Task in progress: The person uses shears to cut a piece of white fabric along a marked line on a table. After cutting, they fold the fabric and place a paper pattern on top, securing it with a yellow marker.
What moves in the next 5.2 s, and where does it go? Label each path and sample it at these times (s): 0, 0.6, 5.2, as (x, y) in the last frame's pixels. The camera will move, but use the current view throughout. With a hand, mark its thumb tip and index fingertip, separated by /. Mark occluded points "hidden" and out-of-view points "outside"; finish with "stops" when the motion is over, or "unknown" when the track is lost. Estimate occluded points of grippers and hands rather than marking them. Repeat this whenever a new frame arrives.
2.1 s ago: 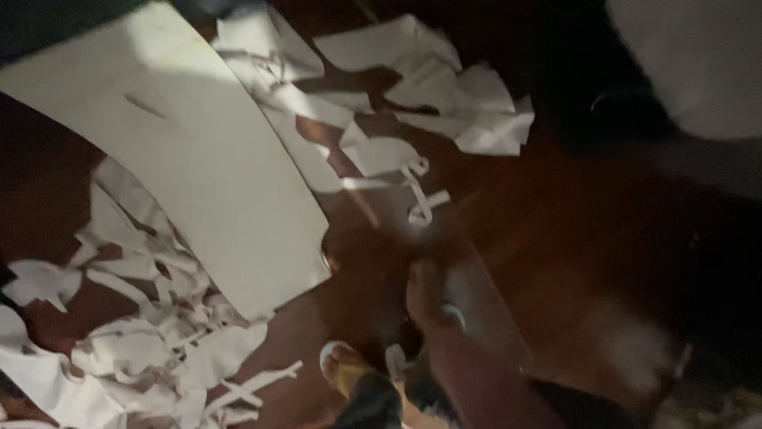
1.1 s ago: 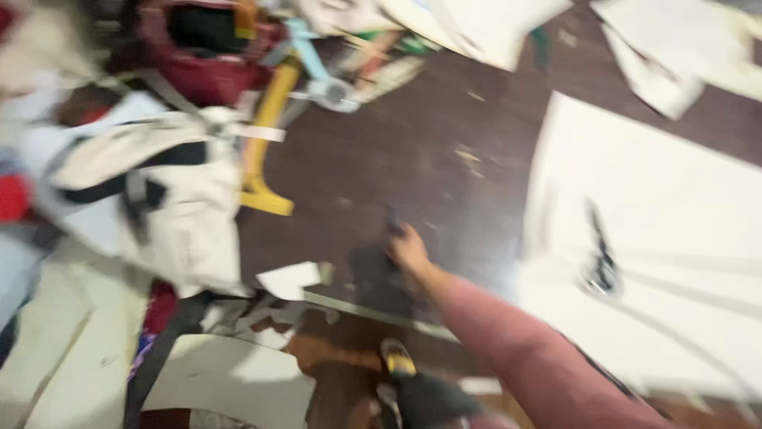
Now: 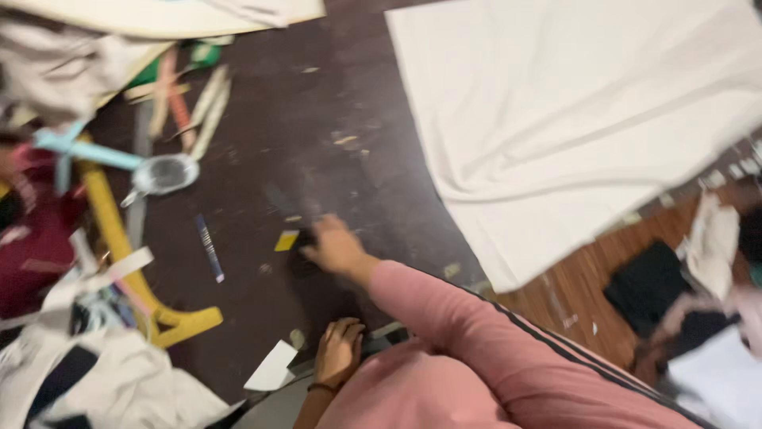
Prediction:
black shears: (300, 234) (252, 251) (252, 251)
long white fabric: (566, 125) (572, 129) (581, 148)
left hand: (360, 339)/(365, 329) (442, 297)/(452, 291) (342, 285)/(351, 299)
right hand: (309, 257)/(315, 239) (518, 282)/(512, 275) unknown

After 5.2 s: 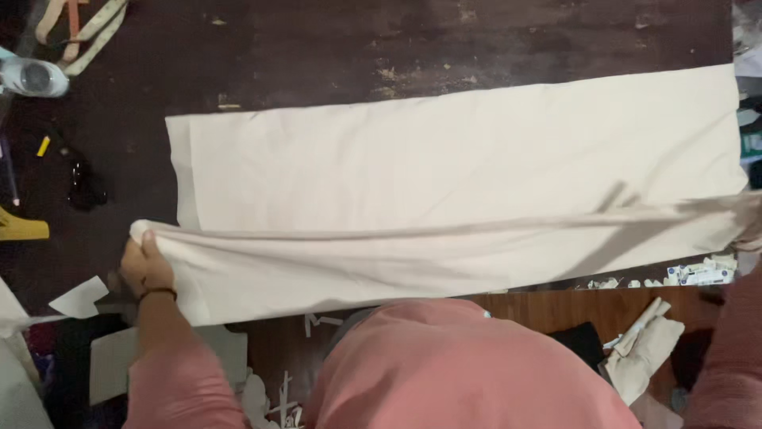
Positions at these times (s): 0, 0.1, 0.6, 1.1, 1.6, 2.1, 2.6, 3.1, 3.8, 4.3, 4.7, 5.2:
long white fabric: (452, 197) (463, 208) (456, 194) (433, 177) (433, 176) (417, 181) (446, 174) (531, 161) (577, 147) (565, 146) (584, 142) (553, 153)
left hand: (147, 243)/(157, 259) (170, 227)/(175, 248) (172, 236)/(170, 236) (185, 162)/(186, 178) (190, 145)/(188, 154) (186, 150)/(183, 163) (233, 146)/(206, 135) (456, 155)/(443, 132) (455, 166)/(443, 145) (456, 167)/(445, 142) (458, 166)/(447, 136) (465, 164)/(448, 126)

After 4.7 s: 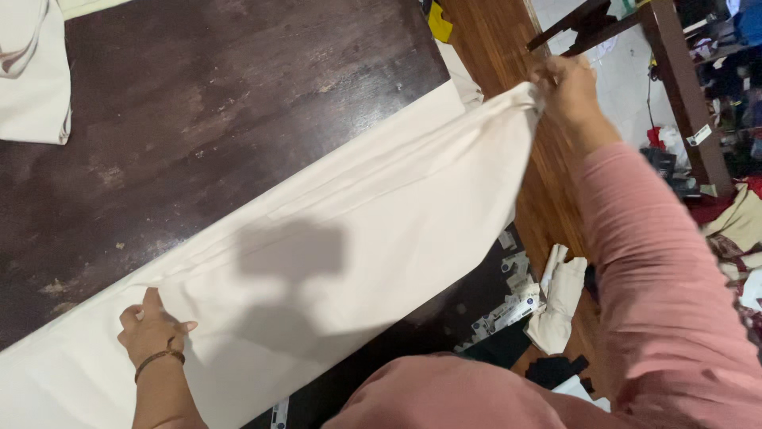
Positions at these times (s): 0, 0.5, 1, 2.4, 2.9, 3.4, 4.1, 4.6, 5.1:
long white fabric: (286, 274) (282, 274) (287, 271) (273, 292) (268, 305) (255, 323) (248, 321) (226, 329) (240, 312)
left hand: (191, 329)/(162, 303) (190, 331)/(152, 297) (191, 335)/(151, 299) (191, 327)/(157, 297) (187, 314)/(154, 294) (165, 283)/(168, 271) (165, 304)/(161, 294) (152, 281)/(148, 276) (60, 345)/(45, 330)
right hand: (538, 101)/(533, 104) (504, 201)/(509, 215) (536, 233)/(541, 228) (442, 147)/(453, 122) (470, 131)/(468, 128) (453, 120)/(451, 113) (469, 132)/(468, 124) (419, 140)/(412, 137) (325, 339)/(311, 313)

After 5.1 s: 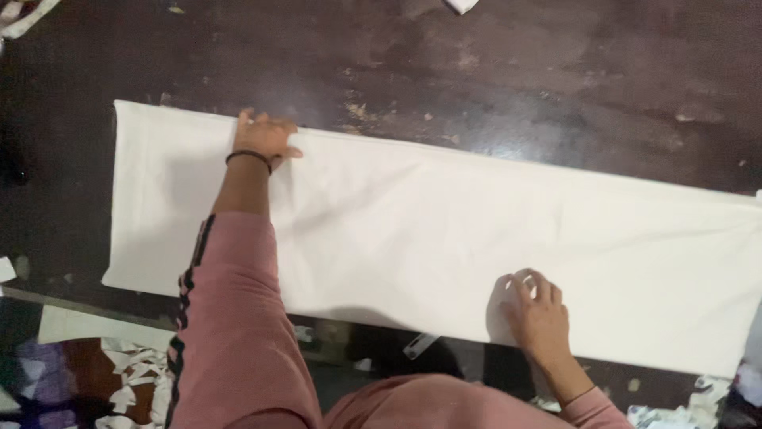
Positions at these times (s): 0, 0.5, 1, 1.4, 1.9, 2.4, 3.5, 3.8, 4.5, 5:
long white fabric: (423, 238) (440, 246) (413, 226) (428, 232) (403, 222) (411, 215) stops
creased folded white fabric piece: (461, 5) (461, 5) (461, 5) (461, 5) (461, 5) (461, 5) (461, 5) (461, 5) outside outside
left hand: (299, 161)/(295, 142) (195, 142)/(189, 124) (153, 288)/(126, 271) (148, 274)/(142, 275) (101, 238)/(94, 237) (149, 270)/(152, 237) (155, 293)/(153, 267) (197, 217)/(193, 195) (310, 143)/(300, 113) (310, 141)/(301, 110)
right hand: (508, 315)/(513, 285) (388, 315)/(410, 290) (278, 321)/(293, 287) (285, 328)/(281, 308) (300, 305)/(300, 295) (235, 288)/(240, 253) (264, 294)/(254, 254) (263, 280)/(264, 249) outside outside

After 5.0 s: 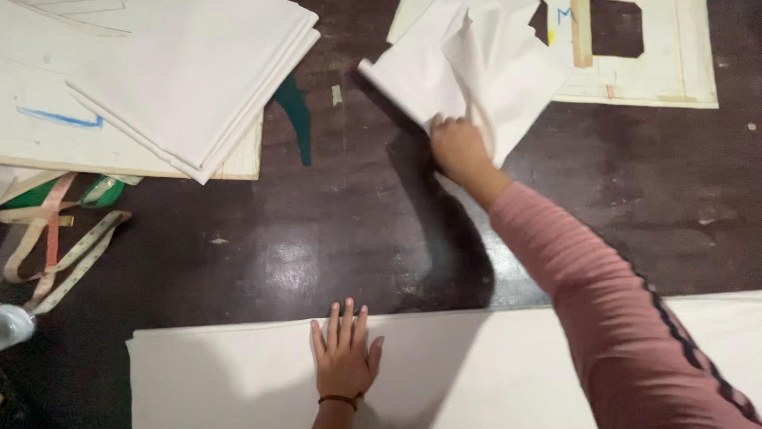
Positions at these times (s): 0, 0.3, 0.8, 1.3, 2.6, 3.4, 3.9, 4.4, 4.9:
long white fabric: (476, 369) (476, 369) (476, 369) (476, 369) (476, 369) (465, 379) (461, 380) (452, 382) (441, 405)
creased folded white fabric piece: (467, 69) (468, 69) (402, 106) (402, 106) hidden hidden hidden hidden hidden
paper pattern marked M with two cutouts: (577, 42) (577, 42) (553, 46) (569, 35) outside outside outside (366, 424) (369, 418)
left hand: (384, 349)/(367, 318) (383, 350)/(366, 319) (383, 348)/(366, 320) (383, 350)/(365, 318) outside outside outside outside outside
right hand: (446, 140)/(448, 125) (424, 131)/(421, 127) (506, 113)/(508, 81) (549, 102)/(547, 98) outside outside outside outside outside

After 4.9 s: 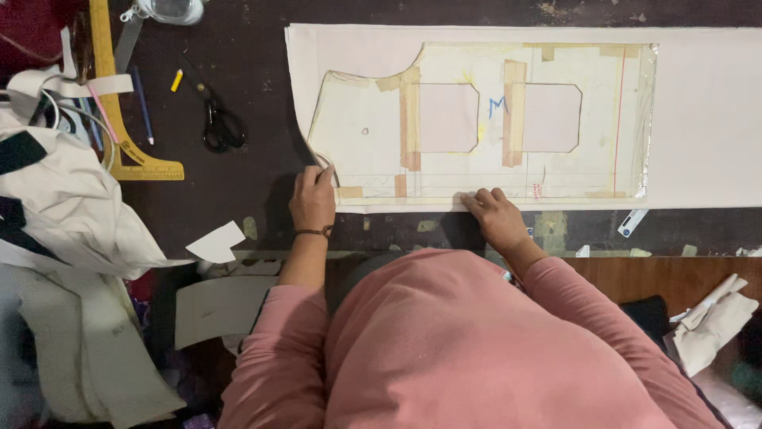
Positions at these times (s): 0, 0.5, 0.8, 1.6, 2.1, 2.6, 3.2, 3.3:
small yellow marker: (176, 80) (176, 80) (176, 80) (176, 80) (176, 80) (162, 89) (354, 198) (348, 196)
left hand: (329, 187)/(328, 174) (312, 149)/(300, 147) (321, 152)/(301, 148) (305, 154)/(296, 149) (202, 115)/(200, 105) (170, 108)/(167, 101) (321, 221)/(332, 208) (310, 214)/(323, 202)
right hand: (479, 216)/(465, 206) (478, 216)/(466, 206) (478, 218)/(470, 207) (498, 213)/(499, 198) (508, 219)/(505, 204) (456, 203)/(451, 192) (357, 208)/(358, 205) (355, 208)/(353, 203)

